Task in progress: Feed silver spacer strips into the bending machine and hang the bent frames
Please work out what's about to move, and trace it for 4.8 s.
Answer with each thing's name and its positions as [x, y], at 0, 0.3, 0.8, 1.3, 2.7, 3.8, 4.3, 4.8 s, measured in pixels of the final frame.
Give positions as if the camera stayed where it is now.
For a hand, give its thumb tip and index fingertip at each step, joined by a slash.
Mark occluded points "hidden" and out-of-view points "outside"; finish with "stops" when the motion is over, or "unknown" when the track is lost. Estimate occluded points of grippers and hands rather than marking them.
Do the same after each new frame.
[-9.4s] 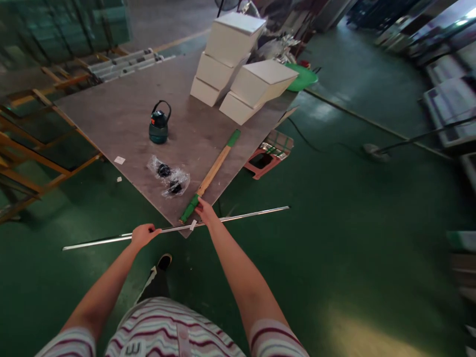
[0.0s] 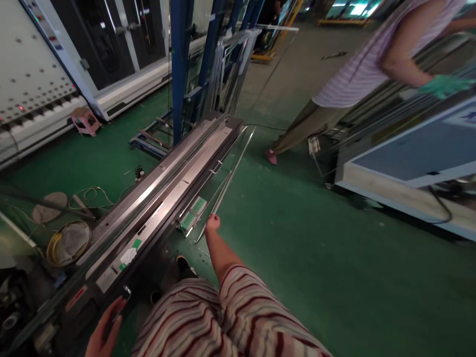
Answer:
silver spacer frame: [225, 185] [244, 190] [193, 207] [112, 266] [139, 217] [50, 313] [78, 282] [41, 291]
left hand: [120, 318]/[121, 300] [132, 296]/[138, 280] [116, 244]/[120, 237] [2, 339]/[5, 338] [84, 248]/[72, 241] outside unknown
right hand: [212, 212]/[209, 213] [230, 220]/[226, 219] [152, 251]/[145, 236] [159, 220]/[160, 216] [169, 188]/[173, 181] [107, 258]/[117, 242] [103, 236]/[116, 219] [32, 310]/[37, 312]

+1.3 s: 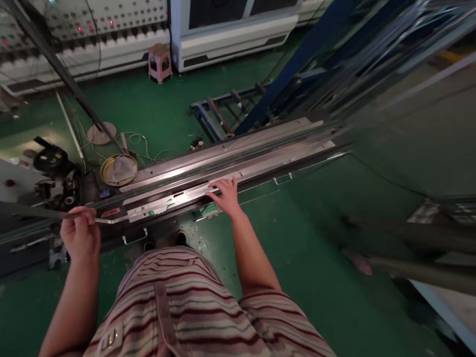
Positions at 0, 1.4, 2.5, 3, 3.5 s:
silver spacer frame: [160, 206] [188, 178] [96, 210] [117, 199] [96, 191]
left hand: [84, 213]/[83, 212] [140, 178]/[132, 167] [16, 221]/[12, 214] unknown
right hand: [208, 191]/[209, 187] [226, 165]/[232, 160] [145, 195]/[155, 188] [152, 177]/[168, 168] [87, 200]/[89, 204]

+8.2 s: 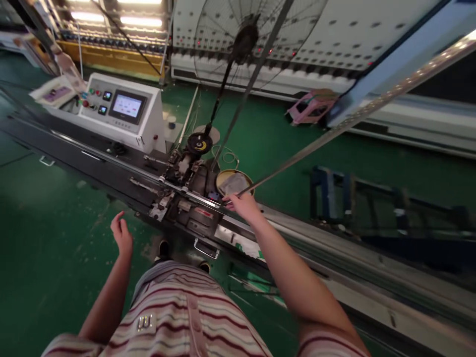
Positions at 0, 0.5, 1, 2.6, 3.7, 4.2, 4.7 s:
silver spacer frame: [249, 188] [188, 153] [183, 148] [313, 245] [196, 193] [223, 186] hidden
left hand: [123, 220]/[123, 213] [103, 220]/[103, 215] [116, 178]/[111, 172] [246, 194]/[235, 172] [114, 145]/[104, 129] [106, 173]/[94, 167] [105, 192]/[97, 185]
right hand: [229, 196]/[222, 200] [166, 172]/[163, 176] [165, 163]/[160, 166] [400, 276]/[432, 293] unknown

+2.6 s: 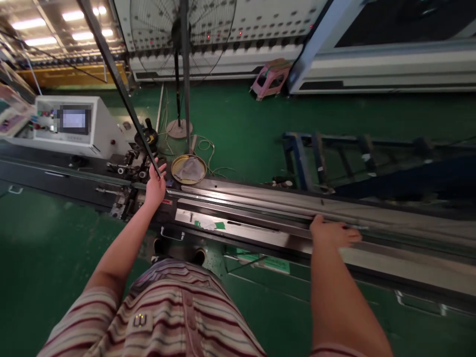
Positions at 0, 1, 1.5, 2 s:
silver spacer frame: [238, 206] [146, 187] [160, 175] hidden
left hand: [166, 177]/[155, 160] [63, 163]/[49, 151] [63, 189]/[51, 186] [67, 206]/[59, 202]

